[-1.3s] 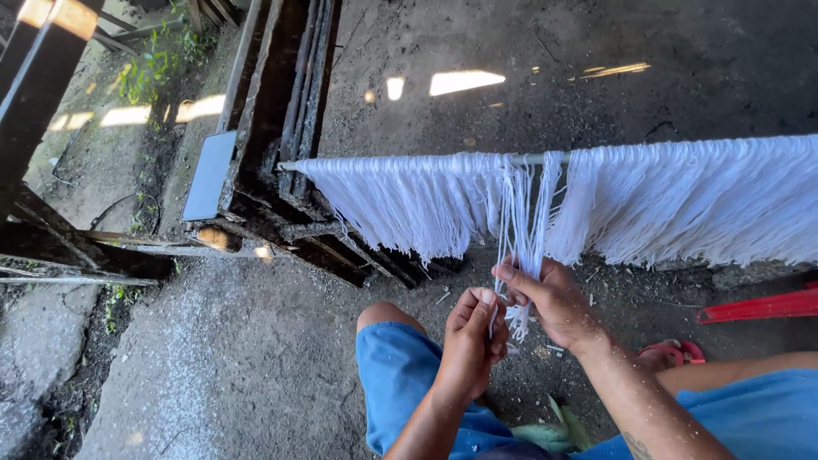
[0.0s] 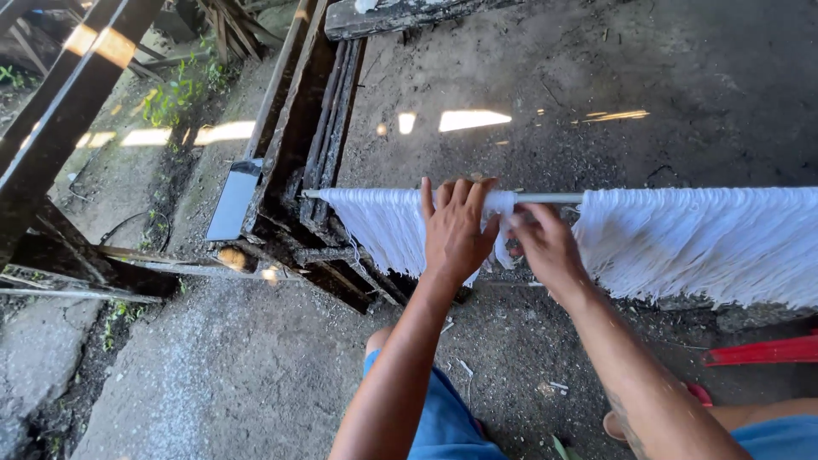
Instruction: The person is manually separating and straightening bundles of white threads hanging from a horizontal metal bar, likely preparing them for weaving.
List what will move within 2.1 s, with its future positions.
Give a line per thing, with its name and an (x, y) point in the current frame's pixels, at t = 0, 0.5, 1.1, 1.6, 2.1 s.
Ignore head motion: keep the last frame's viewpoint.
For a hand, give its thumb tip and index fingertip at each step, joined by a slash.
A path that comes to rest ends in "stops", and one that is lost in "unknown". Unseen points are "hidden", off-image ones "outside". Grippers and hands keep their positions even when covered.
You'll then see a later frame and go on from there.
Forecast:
small bundle of white threads: (502, 230) (523, 240) (533, 248) (532, 254) (542, 259)
left hand: (495, 218)/(491, 183) (525, 218)/(500, 191) (511, 218)/(497, 193) (511, 216)/(493, 196) (518, 251)/(494, 244)
right hand: (517, 223)/(519, 209) (549, 216)/(554, 216) (546, 206)/(545, 211) (520, 224)/(519, 229) (541, 260)/(538, 280)

